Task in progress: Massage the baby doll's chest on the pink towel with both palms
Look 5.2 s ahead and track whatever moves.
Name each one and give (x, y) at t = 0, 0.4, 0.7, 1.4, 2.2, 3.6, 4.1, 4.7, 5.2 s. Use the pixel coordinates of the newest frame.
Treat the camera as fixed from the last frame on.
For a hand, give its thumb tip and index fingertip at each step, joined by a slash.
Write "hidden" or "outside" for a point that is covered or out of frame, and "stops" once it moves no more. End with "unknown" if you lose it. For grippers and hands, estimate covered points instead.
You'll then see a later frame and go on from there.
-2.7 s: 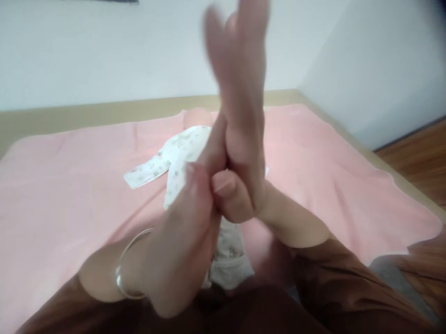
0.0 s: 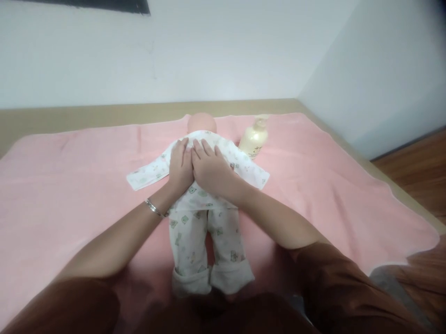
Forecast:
left hand: (189, 146)/(191, 139) (190, 147)/(190, 139) (187, 148)/(191, 140) (191, 152)/(193, 142) (191, 149)/(191, 139) (192, 153)/(192, 138) (192, 153)/(192, 139) (195, 154)/(194, 140) (189, 150)/(188, 137)
right hand: (195, 162)/(187, 148) (200, 151)/(202, 138) (197, 154)/(196, 139) (204, 146)/(202, 134) (194, 164)/(197, 145) (197, 159)/(201, 142) (203, 147)/(208, 134) (203, 148)/(206, 135) (199, 170)/(195, 152)

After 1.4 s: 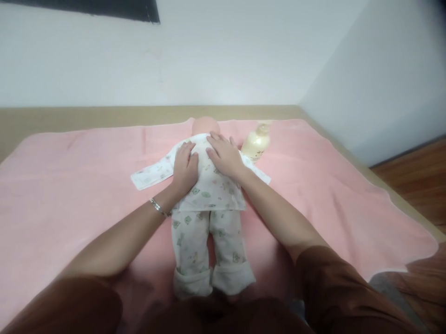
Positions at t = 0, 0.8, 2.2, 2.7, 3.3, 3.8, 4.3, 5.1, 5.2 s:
left hand: (195, 154)/(197, 145) (195, 151)/(195, 141) (196, 155)/(196, 140) (196, 155)/(196, 141) (199, 156)/(198, 143) (193, 152)/(192, 140) (202, 160)/(204, 146) (204, 160)/(201, 148) (202, 157)/(199, 146)
right hand: (208, 148)/(206, 137) (198, 165)/(201, 148) (201, 161)/(205, 145) (207, 150)/(211, 137) (207, 151)/(210, 138) (203, 171)/(199, 154) (208, 151)/(207, 142) (210, 149)/(211, 139) (209, 151)/(211, 142)

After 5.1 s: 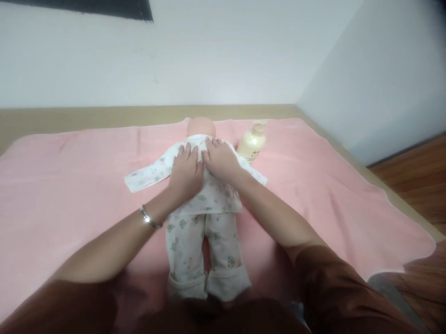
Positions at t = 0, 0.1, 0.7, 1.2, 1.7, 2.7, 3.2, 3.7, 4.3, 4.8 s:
left hand: (199, 162)/(197, 149) (198, 159)/(195, 147) (194, 156)/(192, 145) (196, 158)/(194, 145) (206, 170)/(202, 152) (204, 167)/(200, 152) (201, 163)/(199, 151) (202, 165)/(198, 152) (191, 154)/(187, 144) (190, 156)/(190, 145)
right hand: (205, 150)/(207, 141) (205, 152)/(207, 143) (202, 155)/(199, 142) (203, 152)/(206, 139) (206, 148)/(211, 137) (205, 152)/(208, 139) (204, 153)/(208, 140) (204, 151)/(208, 140) (199, 163)/(194, 152) (208, 150)/(203, 127)

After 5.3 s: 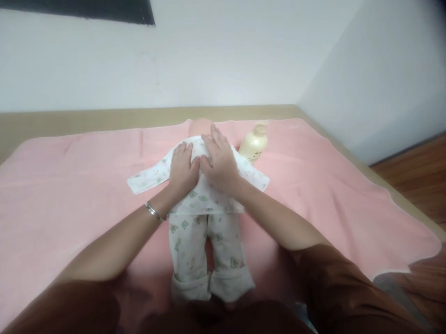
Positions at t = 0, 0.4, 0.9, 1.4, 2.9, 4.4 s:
left hand: (196, 157)/(192, 145) (195, 156)/(193, 145) (194, 156)/(195, 146) (195, 157)/(193, 146) (203, 110)/(230, 117) (186, 120)/(202, 115)
right hand: (205, 157)/(199, 139) (206, 156)/(196, 141) (202, 159)/(194, 146) (248, 110)/(246, 90) (251, 112)/(245, 128) (245, 118)/(245, 122)

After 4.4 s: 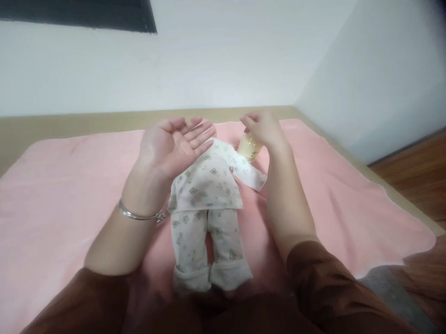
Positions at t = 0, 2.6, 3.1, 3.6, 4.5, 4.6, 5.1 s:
left hand: (186, 120)/(201, 116) (160, 154)/(168, 124) unknown
right hand: (242, 118)/(243, 122) (124, 227)/(98, 163) (193, 150)/(185, 75) (111, 236)/(137, 153) (199, 147)/(188, 144) (197, 153)/(189, 145) (196, 154)/(191, 144)

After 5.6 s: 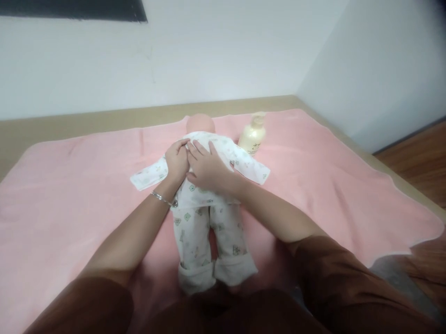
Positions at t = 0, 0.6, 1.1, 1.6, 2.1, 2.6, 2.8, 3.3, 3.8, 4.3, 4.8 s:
left hand: (183, 149)/(191, 142) (184, 150)/(192, 143) (184, 150)/(192, 143) (184, 151)/(192, 143) (187, 148)/(193, 139) (197, 155)/(195, 142) (191, 149)/(189, 140) (196, 151)/(194, 145) (196, 148)/(192, 140) (200, 154)/(200, 143) (198, 148)/(195, 141)
right hand: (189, 170)/(185, 151) (196, 162)/(185, 152) (192, 162)/(185, 151) (196, 158)/(195, 143) (197, 149)/(193, 136) (204, 150)/(210, 138) (199, 158)/(198, 145) (203, 148)/(209, 144) (203, 145)/(207, 136) (204, 144)/(207, 136) (204, 145)/(207, 140)

